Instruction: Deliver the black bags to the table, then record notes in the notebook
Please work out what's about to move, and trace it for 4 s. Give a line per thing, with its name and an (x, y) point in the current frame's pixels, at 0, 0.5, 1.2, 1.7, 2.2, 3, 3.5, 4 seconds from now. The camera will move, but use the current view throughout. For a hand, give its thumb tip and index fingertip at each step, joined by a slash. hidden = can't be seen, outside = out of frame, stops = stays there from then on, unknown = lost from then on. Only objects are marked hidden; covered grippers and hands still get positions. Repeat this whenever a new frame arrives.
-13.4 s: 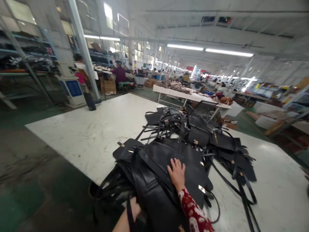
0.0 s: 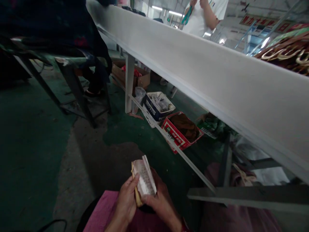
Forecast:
small notebook with yellow cover: (144, 180) (145, 181) (144, 186) (149, 181) (153, 181) (153, 183) (151, 184) hidden
thin green pen: hidden hidden hidden hidden hidden hidden (144, 192) (145, 185)
left hand: (142, 175)/(143, 170) (139, 181)/(138, 174) (147, 174)/(142, 173) (150, 179)/(145, 171) unknown
right hand: (142, 196)/(147, 168) (159, 184)/(155, 178) (156, 193)/(157, 197) (164, 185)/(164, 187) (162, 185)/(162, 183) (169, 187)/(172, 176) (148, 199)/(148, 197) (151, 197)/(149, 193)

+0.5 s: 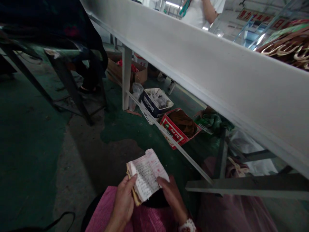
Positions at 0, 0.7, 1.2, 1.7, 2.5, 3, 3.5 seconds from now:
small notebook with yellow cover: (146, 176) (145, 181) (150, 176) (154, 175) (154, 178) (152, 178) hidden
thin green pen: hidden hidden hidden hidden hidden (146, 186) (146, 180)
left hand: (140, 176)/(138, 169) (148, 170)/(143, 168) (151, 174)/(145, 166) unknown
right hand: (160, 178)/(156, 172) (158, 186)/(159, 190) (165, 179)/(165, 181) (163, 179)/(162, 178) (170, 180)/(172, 170) (150, 193)/(149, 191) (152, 191)/(150, 187)

